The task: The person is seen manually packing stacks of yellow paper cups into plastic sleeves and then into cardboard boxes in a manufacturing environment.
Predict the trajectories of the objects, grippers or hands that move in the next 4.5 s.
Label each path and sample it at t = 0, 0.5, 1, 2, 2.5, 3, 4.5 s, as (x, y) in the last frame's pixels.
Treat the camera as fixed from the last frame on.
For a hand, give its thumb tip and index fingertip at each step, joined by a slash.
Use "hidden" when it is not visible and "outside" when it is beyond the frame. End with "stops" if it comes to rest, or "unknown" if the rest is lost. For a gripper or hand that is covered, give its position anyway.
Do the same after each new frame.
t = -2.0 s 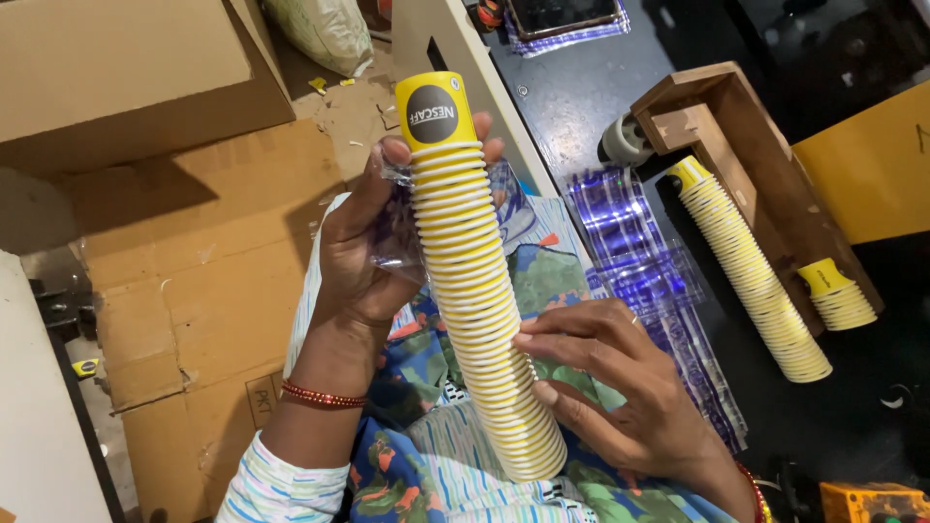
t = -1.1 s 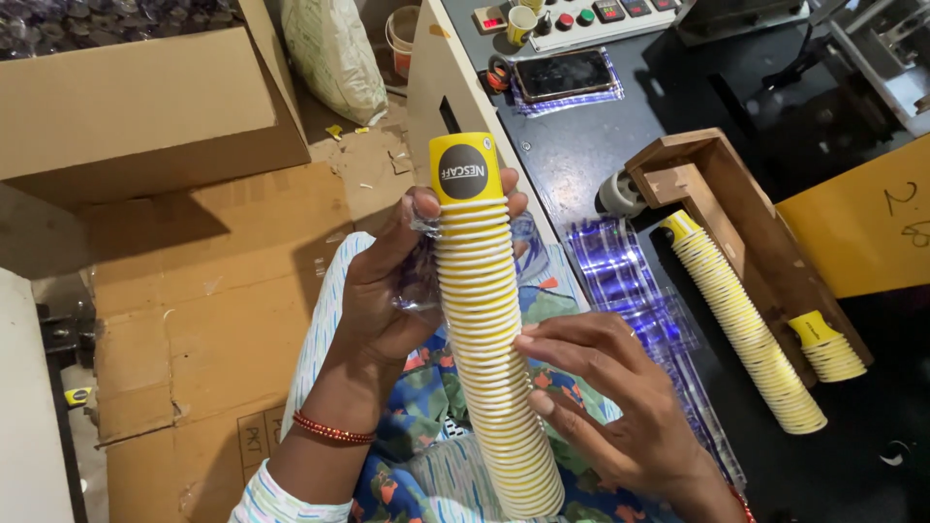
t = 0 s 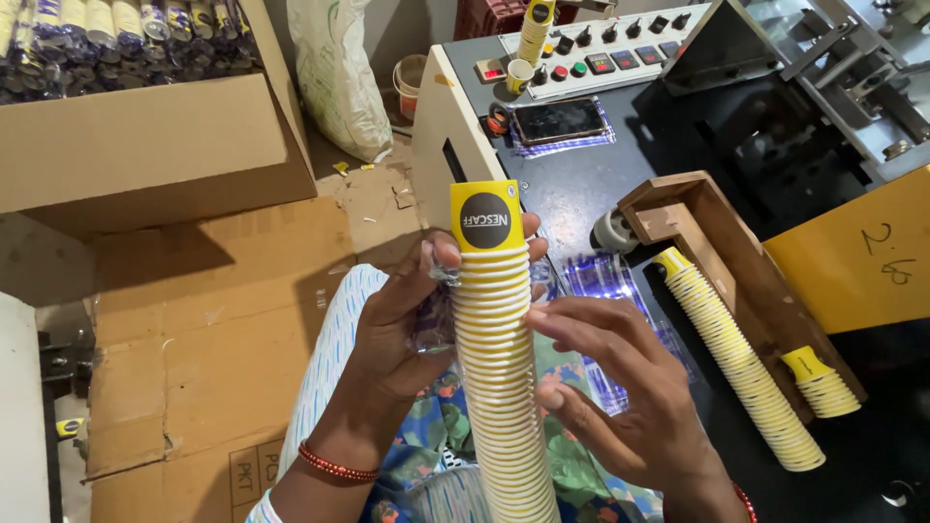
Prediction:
long stack of yellow paper cups: (500, 370) (509, 373) (540, 362) (548, 358) (536, 365) (472, 371) (650, 334)
clear purple-printed plastic sleeve: (434, 312) (443, 319) (492, 311) (554, 161) (559, 219) (463, 352) (637, 317)
left hand: (422, 251)/(451, 262) (432, 255)/(462, 265) (501, 248)/(537, 253) (575, 275)/(591, 235) (568, 331)/(583, 295) (497, 465)/(496, 454) (463, 266)/(470, 252)
right hand: (538, 391)/(537, 324) (546, 379)/(549, 302) (538, 317)/(590, 212) (584, 317)/(555, 246) (577, 351)/(561, 292) (560, 491)/(540, 441) (529, 290)/(523, 291)

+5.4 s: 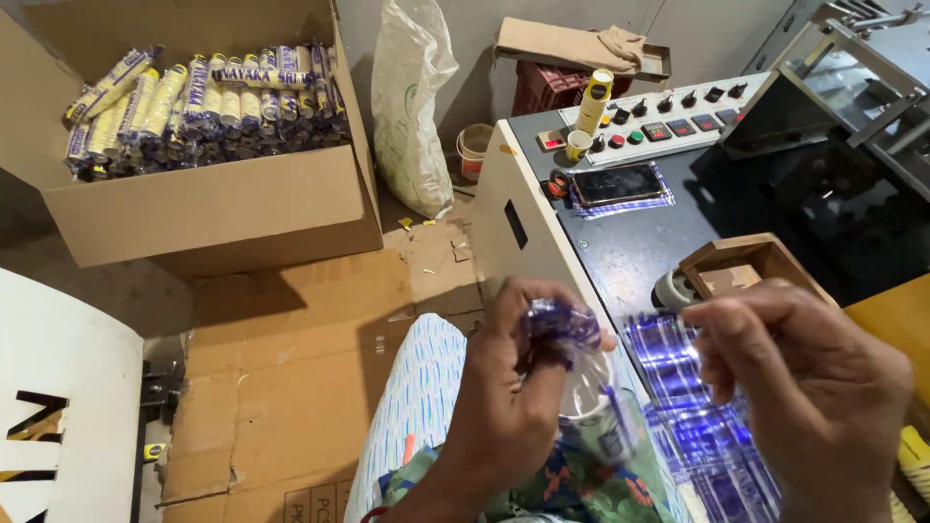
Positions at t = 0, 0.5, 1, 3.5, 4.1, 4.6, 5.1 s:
long stack of yellow paper cups: (593, 407) (627, 421) (192, 12) hidden hidden hidden hidden
clear purple-printed plastic sleeve: (584, 381) (635, 405) (196, 25) hidden hidden hidden hidden
long stack of yellow paper cups: hidden hidden hidden hidden outside (866, 378) (866, 378)
left hand: (561, 358)/(583, 333) (627, 437)/(655, 390) (252, 147)/(240, 124) unknown
right hand: (715, 317)/(696, 317) (699, 313)/(713, 298) (870, 402)/(850, 390) unknown

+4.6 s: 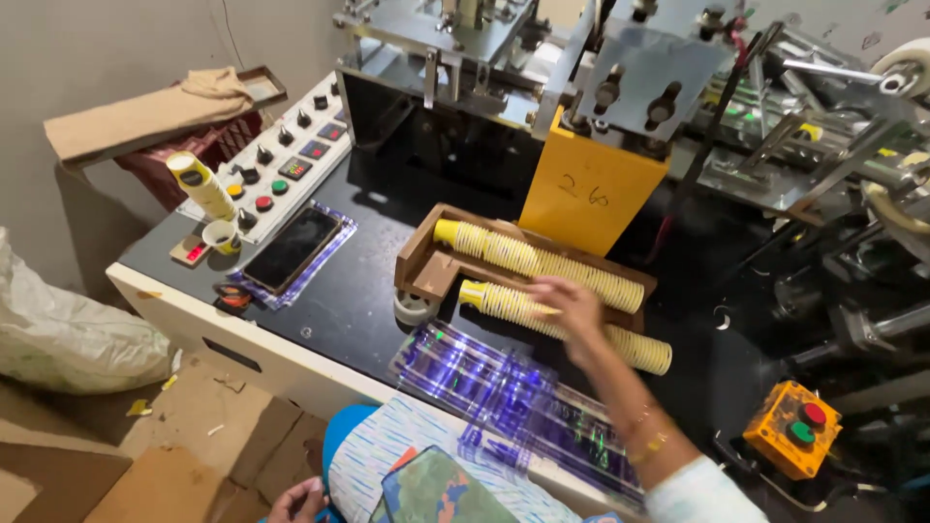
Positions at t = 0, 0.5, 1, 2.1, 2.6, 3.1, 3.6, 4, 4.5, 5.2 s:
long stack of yellow paper cups: (541, 264) (541, 264) (525, 262) (492, 283) stops
clear purple-printed plastic sleeve: (509, 414) (509, 414) (509, 414) (469, 438) (529, 391) (610, 323) (496, 424) (464, 497) (507, 508) (471, 491)
left hand: (319, 481)/(318, 481) (320, 483)/(320, 481) (316, 486)/(315, 485) (356, 456)/(353, 446) (475, 508)/(465, 495) (377, 445)/(385, 435) (427, 458)/(431, 426) (438, 476)/(448, 477) (444, 482)/(450, 500) (453, 486)/(438, 508)
right hand: (541, 286)/(532, 280) (628, 293)/(625, 286) (588, 304)/(599, 275) (463, 436)/(474, 434) (606, 310)/(608, 316) (711, 250)/(710, 257) (457, 522)/(443, 471) (462, 485)/(443, 454) (450, 452)/(456, 446) (446, 471)/(459, 457)

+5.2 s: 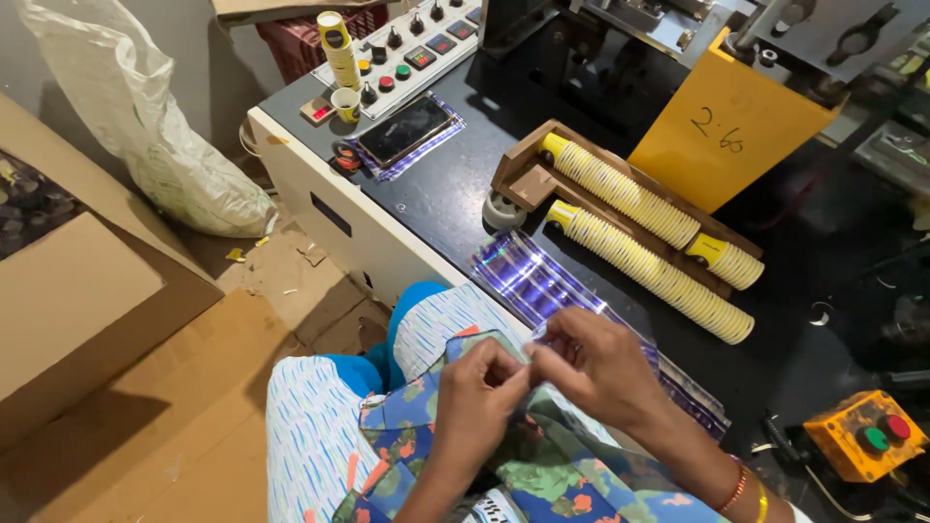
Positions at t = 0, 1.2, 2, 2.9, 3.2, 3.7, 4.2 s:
long stack of yellow paper cups: (620, 190) (619, 187) (602, 185) (479, 357) (491, 352) (457, 391) (402, 403)
clear purple-printed plastic sleeve: (552, 375) (488, 329) (477, 335) (415, 212) (449, 189) (461, 371) (431, 399)
left hand: (534, 367)/(513, 382) (389, 326)/(400, 326) (387, 334)/(397, 329) (391, 181)/(396, 180) (467, 282)/(468, 258) (491, 479)/(490, 461) (540, 459)/(505, 399)
right hand: (536, 350)/(548, 344) (641, 240)/(662, 213) (599, 147)/(556, 163) (454, 311)/(438, 244) (506, 245)/(496, 232) (588, 480)/(573, 485) (482, 427)/(480, 413)

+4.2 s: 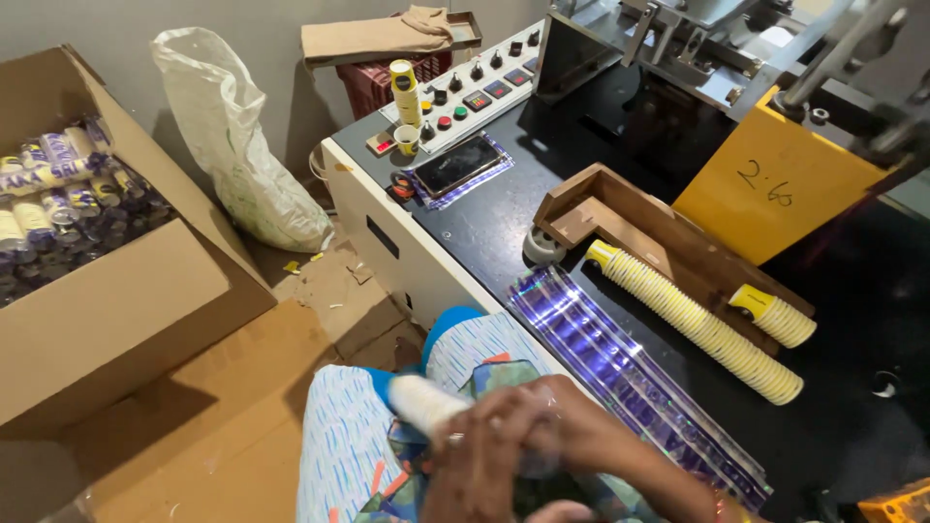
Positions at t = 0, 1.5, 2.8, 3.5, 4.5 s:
long stack of yellow paper cups: (450, 415) (468, 327) (525, 437) hidden hidden
clear purple-printed plastic sleeve: (472, 421) (426, 335) (520, 391) hidden hidden
left hand: (576, 496)/(546, 430) (471, 382)/(471, 355) outside/(526, 404) (368, 325)/(359, 317) (611, 308)/(604, 282)
right hand: (519, 458)/(519, 443) (499, 382)/(508, 407) (561, 288)/(556, 271) (705, 330)/(712, 331) (777, 365)/(834, 353)

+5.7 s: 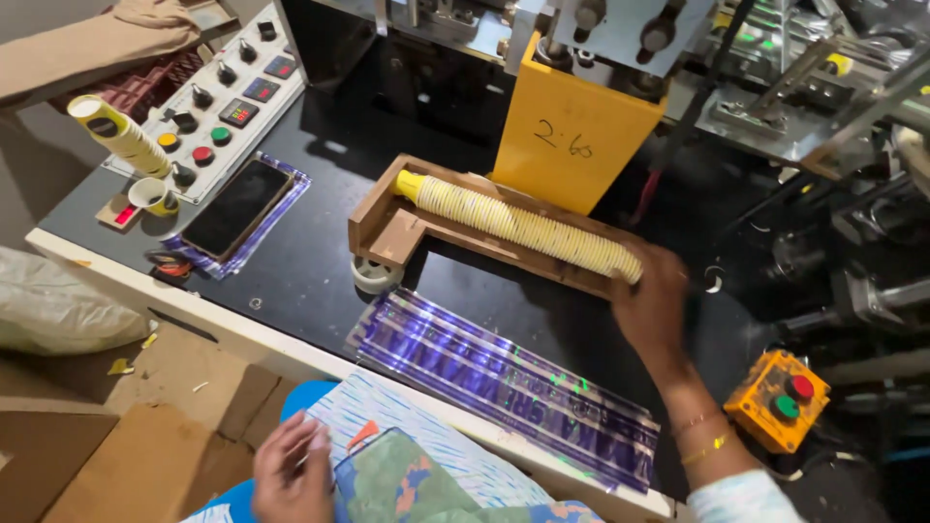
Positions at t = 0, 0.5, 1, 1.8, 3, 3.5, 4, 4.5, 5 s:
long stack of yellow paper cups: (523, 228) (491, 232) stops
clear purple-printed plastic sleeve: hidden hidden hidden (477, 378) (463, 412) (400, 489) (442, 437) (426, 455) outside
left hand: (320, 437)/(307, 425) (298, 468)/(289, 456) (293, 479)/(286, 466) (424, 465)/(426, 430) (387, 402)/(390, 391) outside (307, 479)/(323, 480) outside/(281, 513) outside
right hand: (624, 269)/(637, 239) (566, 274)/(580, 240) (566, 308)/(578, 282) (514, 432)/(530, 423) (530, 412)/(526, 358) (559, 409)/(535, 377) (553, 396)/(534, 374) (554, 399)/(531, 375) (542, 398)/(527, 366)

